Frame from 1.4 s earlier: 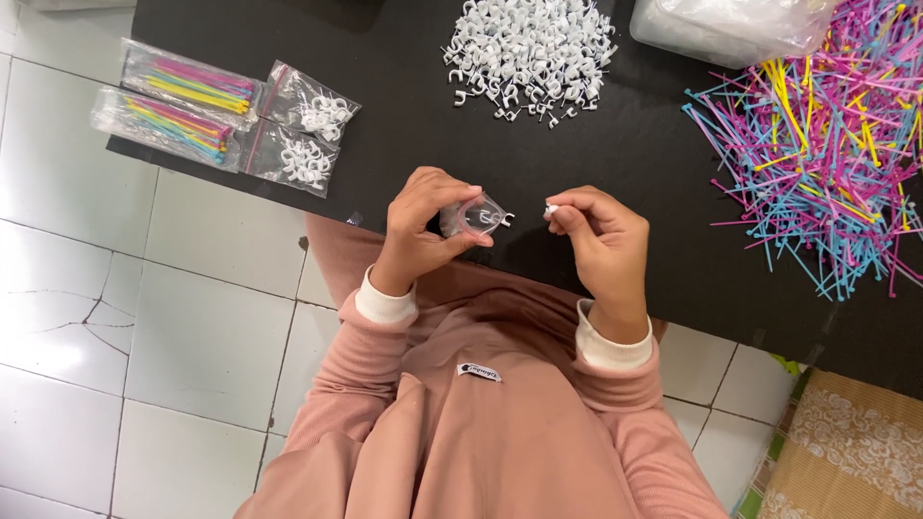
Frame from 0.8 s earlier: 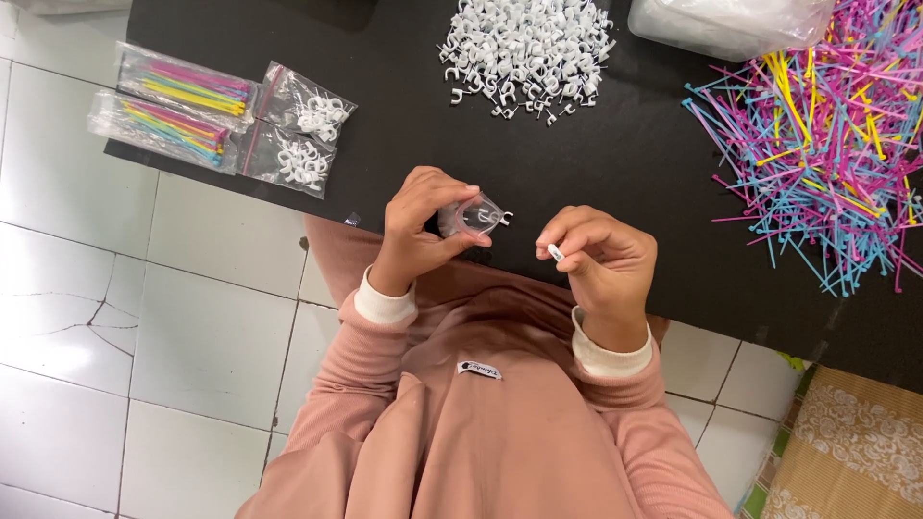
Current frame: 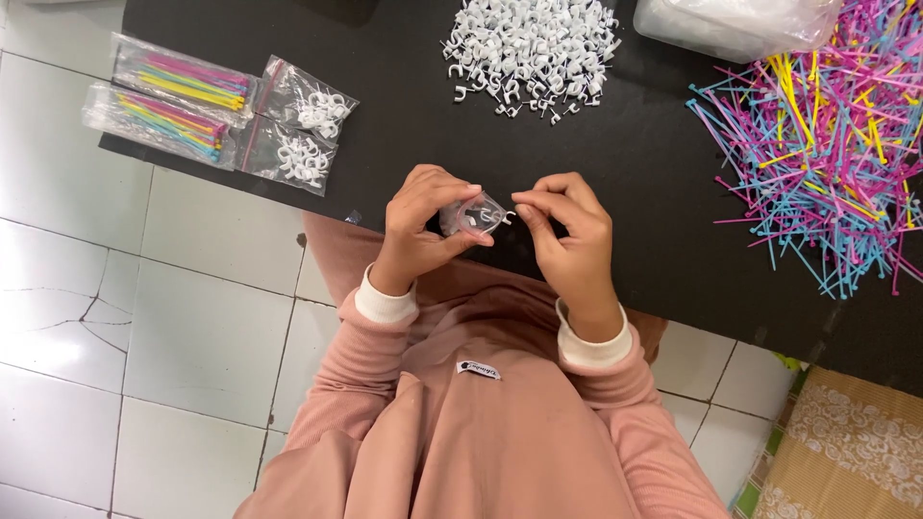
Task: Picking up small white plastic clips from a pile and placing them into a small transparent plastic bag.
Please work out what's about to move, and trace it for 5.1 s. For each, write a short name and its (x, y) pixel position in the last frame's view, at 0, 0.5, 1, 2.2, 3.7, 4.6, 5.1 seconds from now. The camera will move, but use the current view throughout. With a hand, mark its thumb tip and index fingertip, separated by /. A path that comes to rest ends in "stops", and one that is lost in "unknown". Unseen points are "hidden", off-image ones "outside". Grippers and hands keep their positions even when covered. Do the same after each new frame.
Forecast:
small white plastic clip: (508, 216) (522, 215) (566, 236) hidden hidden hidden hidden
right hand: (520, 202)/(512, 196) (519, 219)/(521, 210) (565, 236)/(569, 221) (519, 197)/(510, 185) (534, 218)/(544, 216) (487, 226)/(485, 206) (537, 196)/(534, 190)

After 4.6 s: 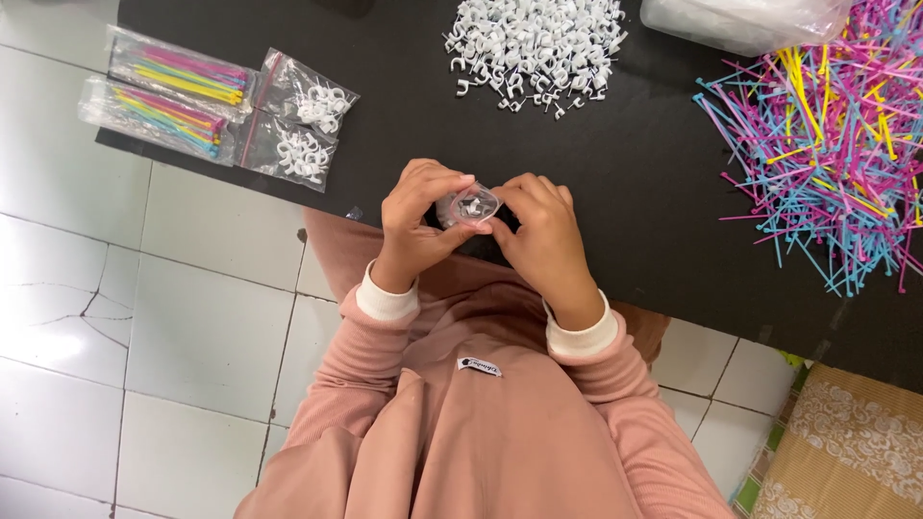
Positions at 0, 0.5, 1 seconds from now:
small white plastic clip: hidden (536, 189) (567, 219)
right hand: (488, 219)/(486, 199) (539, 189)/(536, 183) (573, 225)/(571, 212)

